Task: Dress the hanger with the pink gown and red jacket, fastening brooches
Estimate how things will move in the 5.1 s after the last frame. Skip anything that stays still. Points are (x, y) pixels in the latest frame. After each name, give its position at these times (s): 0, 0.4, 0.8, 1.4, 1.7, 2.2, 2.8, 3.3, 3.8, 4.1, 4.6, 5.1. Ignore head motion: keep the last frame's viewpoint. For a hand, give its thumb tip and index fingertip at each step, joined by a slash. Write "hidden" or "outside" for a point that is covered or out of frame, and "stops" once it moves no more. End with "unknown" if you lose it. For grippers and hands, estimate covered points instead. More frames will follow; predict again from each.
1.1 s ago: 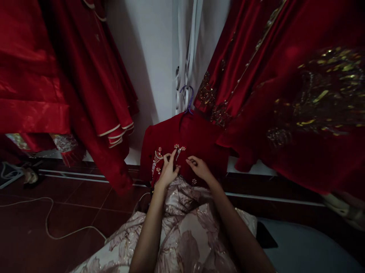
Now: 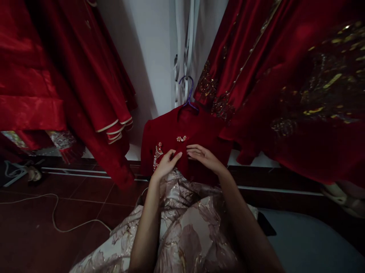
left hand: (181, 155)/(182, 156) (172, 154)/(169, 152) (170, 154)/(172, 156) (164, 154)/(162, 148) (163, 153)/(162, 147) (164, 151)/(163, 148) (156, 162)/(158, 159) (164, 167)/(160, 163) (170, 160)/(168, 156) (170, 164)/(170, 162) stops
right hand: (191, 155)/(187, 149) (184, 160)/(181, 148) (171, 162)/(177, 155) (178, 156)/(178, 151) (169, 149)/(172, 145) (168, 148)/(169, 147) (185, 153)/(183, 152) (178, 174)/(179, 167) (181, 168)/(184, 164) (179, 160)/(183, 158) (172, 164)/(173, 162) (173, 163)/(173, 160)

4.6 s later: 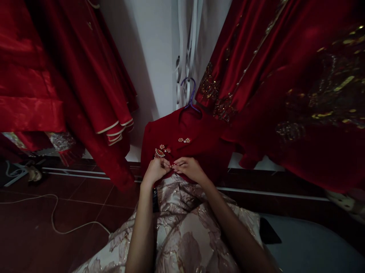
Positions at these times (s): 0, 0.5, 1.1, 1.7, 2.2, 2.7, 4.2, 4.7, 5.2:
left hand: (169, 169)/(170, 167) (172, 168)/(171, 166) (167, 174)/(168, 169) (170, 174)/(171, 171) (172, 174)/(171, 172) (169, 175)/(168, 170) (163, 153)/(165, 154) (167, 154)/(167, 153) (166, 154)/(168, 152)
right hand: (173, 167)/(174, 165) (174, 166)/(174, 163) (177, 173)/(177, 167) (180, 177)/(180, 173) (174, 171)/(175, 169) (186, 182)/(187, 178) stops

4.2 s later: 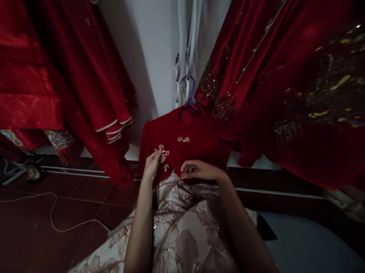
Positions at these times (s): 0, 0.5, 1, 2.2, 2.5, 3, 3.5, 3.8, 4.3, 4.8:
red jacket with jeweled clasps: (184, 142) (184, 141) (185, 141) (189, 142) (190, 144) (189, 142) (189, 144) (191, 129) (182, 135) (150, 170)
pink brocade gown: (182, 223) (182, 223) (182, 223) (182, 223) (182, 223) (182, 223) (182, 223) (182, 223) (187, 206) (187, 201)
purple wire hanger: (189, 104) (189, 104) (189, 104) (189, 104) (189, 104) (189, 104) (189, 104) (189, 104) (189, 104) (190, 114)
left hand: (162, 151)/(164, 152) (166, 152)/(167, 151) (165, 152)/(167, 150) (187, 142)/(184, 139) (188, 142)/(188, 140) (185, 143)/(188, 142) (168, 130)/(171, 119) (153, 125)/(152, 114) (144, 144)/(144, 142) (161, 122)/(161, 120)
right hand: (184, 178)/(182, 174) (185, 180)/(182, 176) (185, 180)/(183, 176) (191, 186)/(188, 180) (190, 186)/(188, 181) (190, 181)/(187, 175) (184, 122)/(194, 120) (204, 125)/(213, 129) (226, 131)/(222, 134) (231, 127)/(227, 127)

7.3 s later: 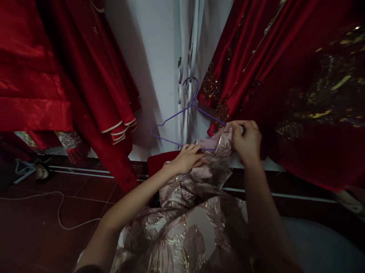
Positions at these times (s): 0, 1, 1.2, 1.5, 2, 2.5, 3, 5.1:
red jacket with jeweled clasps: (159, 165) (159, 165) (159, 165) (159, 165) (159, 165) (159, 165) (159, 165) (143, 162)
left hand: (207, 163)/(203, 161) (148, 141)/(148, 141) (147, 142)/(147, 141) (146, 143)/(146, 142) (147, 136)/(149, 135) (143, 142)/(144, 141) (152, 129)/(153, 127) (144, 142)/(148, 139)
right hand: (236, 126)/(232, 126) (230, 118)/(231, 119) (230, 118)/(231, 119) (230, 118)/(231, 119) (230, 118)/(232, 120) (229, 118)/(231, 120) (226, 119)/(229, 121) (223, 121)/(225, 122)

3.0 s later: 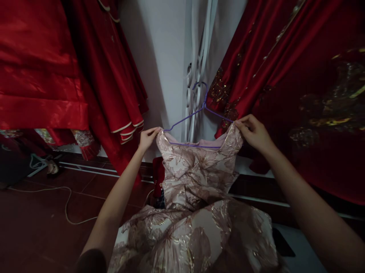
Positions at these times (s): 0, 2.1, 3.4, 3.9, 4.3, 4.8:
red jacket with jeweled clasps: (158, 171) (151, 162) (161, 143) (175, 134) (188, 133) (198, 134)
purple wire hanger: (202, 121) (201, 121) (200, 107) stops
left hand: (160, 131)/(161, 129) (151, 143)/(155, 141) (183, 117)/(179, 121) (178, 118)/(179, 123) (180, 126)/(181, 122) (184, 129)/(184, 125)
right hand: (235, 124)/(238, 125) (232, 125)/(233, 126) (189, 132)/(186, 133) (207, 129)/(207, 122) unknown

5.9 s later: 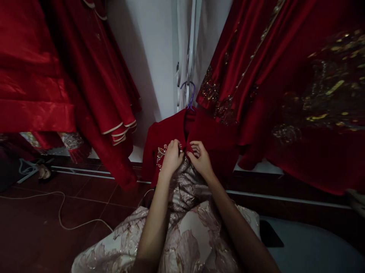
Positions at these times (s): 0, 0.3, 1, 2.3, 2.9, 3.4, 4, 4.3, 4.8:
left hand: (182, 152)/(183, 146) (180, 154)/(180, 149) (183, 158)/(187, 150) (185, 154)/(186, 154) (186, 161)/(187, 150) (185, 166)/(184, 154) (227, 178)/(224, 167) (223, 185)/(220, 188) (185, 161)/(185, 154)
right hand: (189, 152)/(190, 145) (189, 150)/(189, 142) (190, 151)/(191, 145) (188, 153)/(189, 142) (194, 157)/(196, 149) (217, 152)/(219, 151) (220, 154)/(218, 154) (213, 155)/(212, 156) (204, 153)/(205, 147)

